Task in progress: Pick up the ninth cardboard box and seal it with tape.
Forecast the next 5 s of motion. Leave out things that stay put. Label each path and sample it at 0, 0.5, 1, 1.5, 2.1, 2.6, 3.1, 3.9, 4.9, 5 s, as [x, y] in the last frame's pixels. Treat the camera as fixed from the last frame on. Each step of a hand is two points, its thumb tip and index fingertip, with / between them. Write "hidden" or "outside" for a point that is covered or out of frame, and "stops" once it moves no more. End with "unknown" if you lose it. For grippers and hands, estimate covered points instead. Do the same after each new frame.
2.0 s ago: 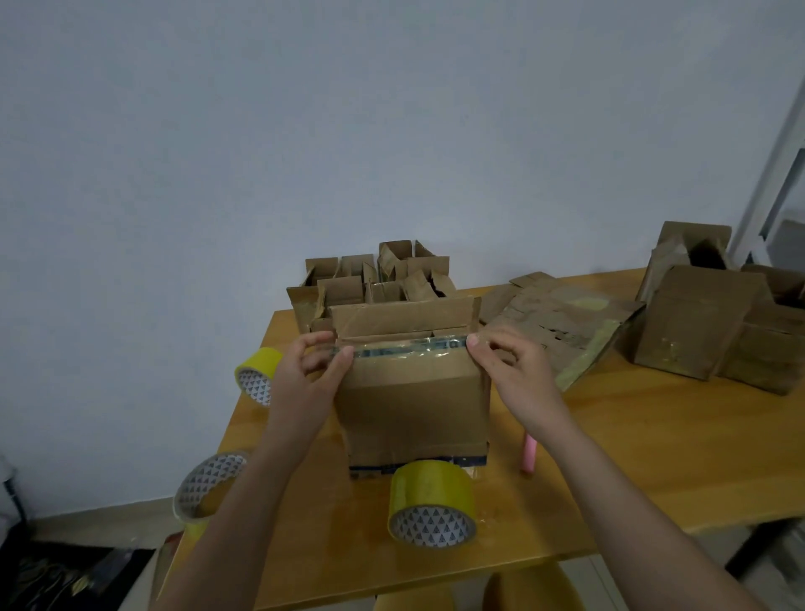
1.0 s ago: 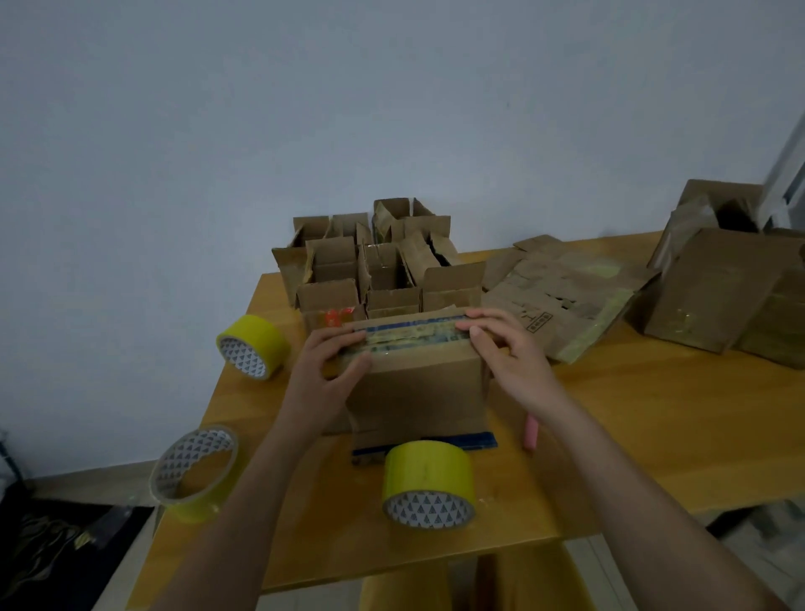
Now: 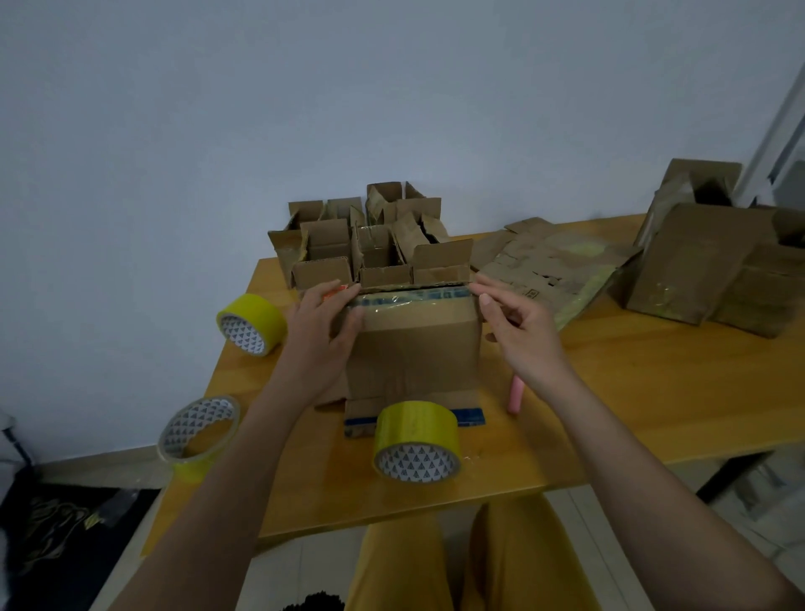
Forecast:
yellow tape roll: [416, 442] [416, 442] [416, 442] [416, 442] [438, 394] [406, 288] [414, 219] [401, 225] [397, 265] [403, 267]
left hand: [357, 307]/[357, 283] [365, 330]/[366, 321] [372, 319]/[364, 294] [399, 371]/[378, 330] [408, 403]/[420, 372] [384, 289]/[396, 280] [408, 257]/[415, 233] [385, 252]/[386, 247] [381, 283]/[378, 266] [386, 283]/[381, 264]
right hand: [479, 295]/[466, 281] [468, 319]/[457, 310] [468, 307]/[457, 288] [490, 349]/[470, 347] [475, 418]/[458, 396] [457, 331]/[432, 354] [445, 263]/[437, 268] [490, 235]/[480, 239] [474, 277]/[475, 289] [479, 284]/[478, 294]

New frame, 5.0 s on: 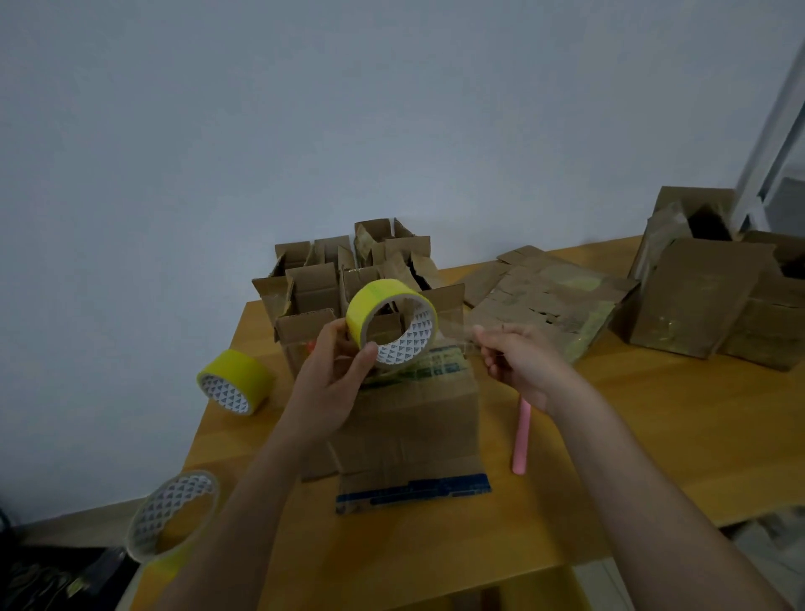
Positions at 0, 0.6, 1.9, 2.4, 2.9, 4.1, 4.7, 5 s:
cardboard box with blue tape: [407, 422] [407, 422] [407, 422] [407, 422] [405, 440] [406, 447] [413, 447] [416, 444]
yellow tape roll: [391, 322] [388, 332] [394, 333] [393, 335] [403, 340] [377, 357] [374, 362] [358, 371]
left hand: [373, 344]/[367, 322] [364, 341]/[357, 308] [369, 341]/[371, 322] [370, 341]/[371, 315] [382, 352]/[372, 326] [371, 395]/[351, 365] [370, 403]/[358, 380] [348, 387]/[345, 385]
right hand: [473, 335]/[473, 345] [469, 347]/[459, 361] [464, 354]/[475, 357] [493, 367]/[485, 364] [462, 374]/[448, 354] [460, 376]/[443, 347] [465, 375]/[434, 357] [462, 372]/[431, 359]

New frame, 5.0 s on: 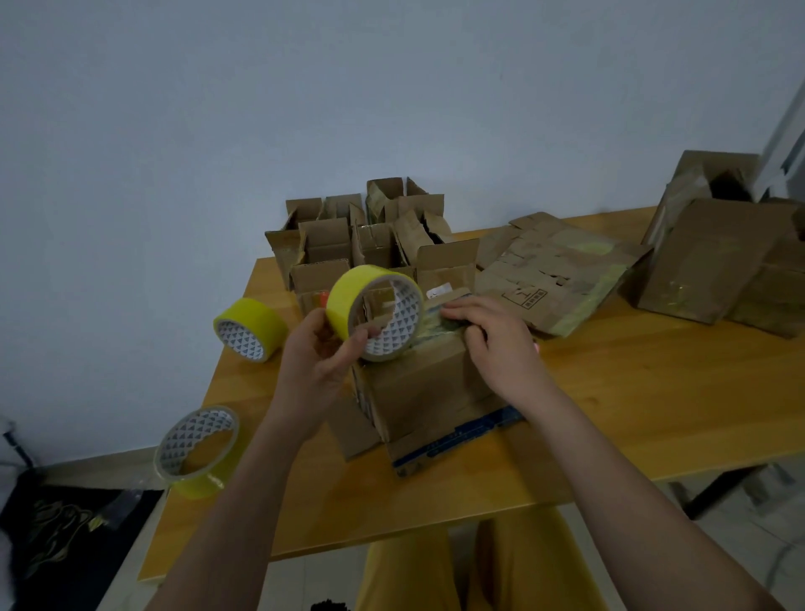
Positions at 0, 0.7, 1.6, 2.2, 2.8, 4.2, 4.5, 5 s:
cardboard box with blue tape: [430, 380] [427, 376] [425, 376] [427, 374] [428, 372] [428, 363] stops
yellow tape roll: [375, 312] [359, 326] [331, 362] [329, 359] [321, 391] [336, 413] [351, 448] [358, 448]
left hand: [365, 327]/[361, 326] [355, 353]/[348, 341] [331, 389]/[327, 344] [334, 373]/[321, 332] [320, 405]/[308, 363] [343, 410]/[341, 367] [361, 427]/[362, 392] [352, 385]/[354, 385]
right hand: [474, 322]/[444, 309] [454, 335]/[418, 319] [452, 332]/[417, 328] [410, 359]/[386, 339] [410, 350]/[390, 335] [382, 394]/[383, 336] [390, 398]/[385, 334] [383, 374]/[393, 345]

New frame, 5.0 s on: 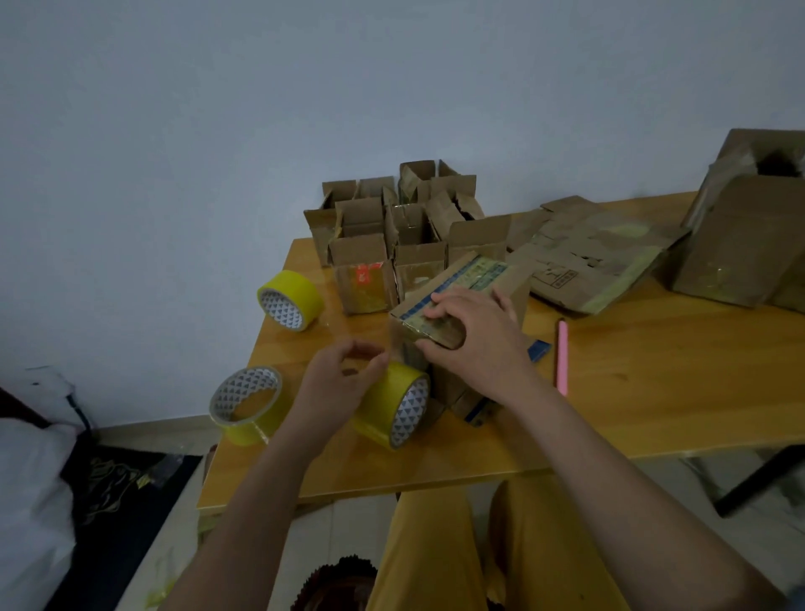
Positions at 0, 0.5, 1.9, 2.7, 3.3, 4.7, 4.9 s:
yellow tape roll: [391, 404] [408, 401] [401, 401] [401, 397] [403, 395] [387, 416] [394, 430]
pink utility knife: [561, 357] [561, 357] [493, 346] [582, 366] hidden [596, 363] [596, 363]
left hand: [386, 347]/[388, 347] [415, 344]/[414, 346] [406, 345]/[408, 351] [407, 340]/[409, 345] [416, 345]/[413, 346] [393, 426]/[365, 386] [411, 440]/[390, 402]
right hand: [416, 338]/[425, 312] [505, 282]/[496, 264] [459, 337]/[471, 352] [542, 349]/[541, 354] [483, 313]/[481, 290] [420, 384]/[433, 413] [437, 409]/[449, 436]

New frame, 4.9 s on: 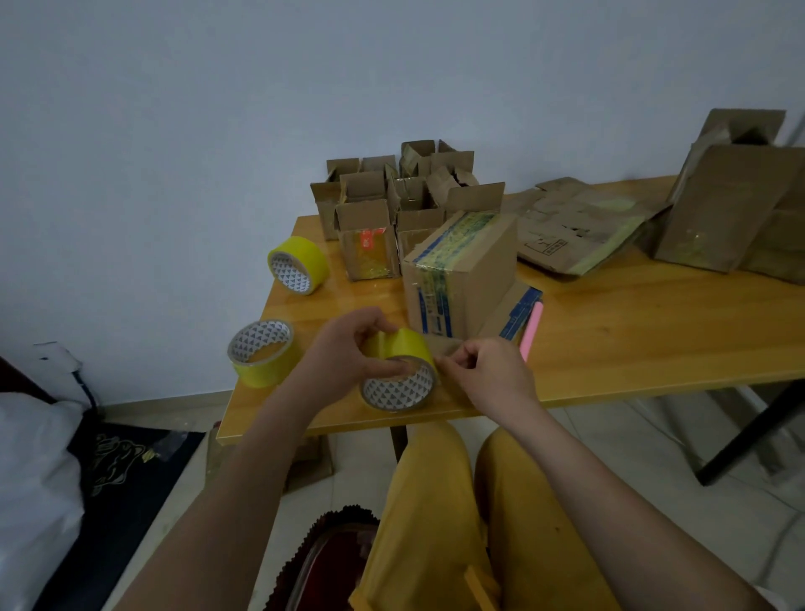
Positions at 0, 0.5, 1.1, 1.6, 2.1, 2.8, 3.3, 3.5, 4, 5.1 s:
cardboard box with blue tape: [463, 275] [463, 275] [468, 273] [476, 266] [445, 273] [440, 274] [442, 275] [442, 276] [442, 271] [507, 220]
left hand: [414, 372]/[395, 339] [453, 379]/[451, 334] [461, 254]/[412, 235] [453, 253]/[425, 222] [397, 240]/[402, 257] [420, 259]/[420, 235] [422, 262]/[407, 235] [422, 265]/[406, 238] [403, 249]/[390, 238] [435, 168]/[451, 184]
right hand: [437, 352]/[447, 374] [453, 373]/[483, 376] [528, 330]/[529, 339] [527, 212]/[536, 216] [502, 236]/[498, 265] [431, 261]/[431, 234] [462, 241]/[458, 236] [464, 248]/[462, 239] [475, 252]/[496, 218] [595, 164]/[567, 190]

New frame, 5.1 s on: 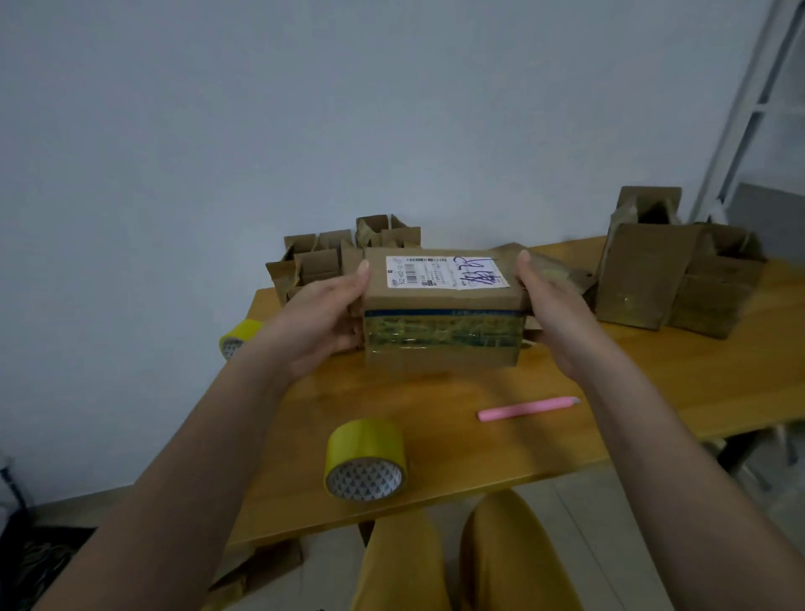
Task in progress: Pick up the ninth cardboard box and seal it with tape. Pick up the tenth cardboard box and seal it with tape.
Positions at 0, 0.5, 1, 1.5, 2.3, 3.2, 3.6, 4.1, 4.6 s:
cardboard box with blue tape: [444, 309] [514, 245] [514, 271] [521, 263] [463, 243] [448, 239] stops
cardboard box with torn white label: [560, 273] [560, 273] [560, 273] [560, 273] [522, 270] [510, 264] [417, 297] [376, 316] [375, 318]
left hand: [370, 270]/[389, 278] [472, 223]/[451, 198] [489, 254]/[491, 242] [505, 232]/[498, 226] [480, 237]/[478, 239] [501, 297]/[509, 268] [363, 296]/[363, 279] [339, 298]/[318, 254] [370, 360]/[356, 304]
right hand: [517, 257]/[496, 279] [566, 255]/[582, 235] [534, 252]/[547, 226] [551, 248]/[547, 235] [536, 314]/[568, 291] [509, 238]/[513, 222] [516, 246]/[530, 239] [466, 250]/[470, 240] [459, 267]/[445, 276]

